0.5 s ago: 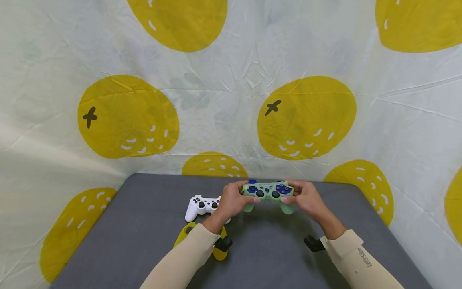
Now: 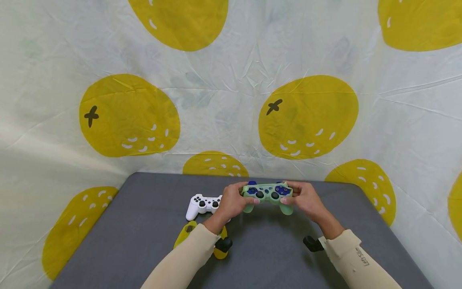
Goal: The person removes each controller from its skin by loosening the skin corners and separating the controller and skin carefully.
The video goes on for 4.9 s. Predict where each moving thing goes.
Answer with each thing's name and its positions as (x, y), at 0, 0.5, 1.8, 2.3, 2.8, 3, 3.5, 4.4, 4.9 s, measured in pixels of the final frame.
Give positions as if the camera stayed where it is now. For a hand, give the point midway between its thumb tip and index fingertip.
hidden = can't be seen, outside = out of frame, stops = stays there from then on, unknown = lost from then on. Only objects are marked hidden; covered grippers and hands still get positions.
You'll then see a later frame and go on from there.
blue game controller in green silicone skin: (267, 192) (266, 195) (265, 198) (265, 200) (265, 201) (264, 201) (264, 202) stops
left hand: (258, 192) (258, 194) (257, 198) (257, 200) (257, 201) (256, 201) stops
right hand: (285, 192) (285, 194) (283, 197) (283, 199) (282, 199) (282, 200) (281, 201) (280, 204) (282, 205)

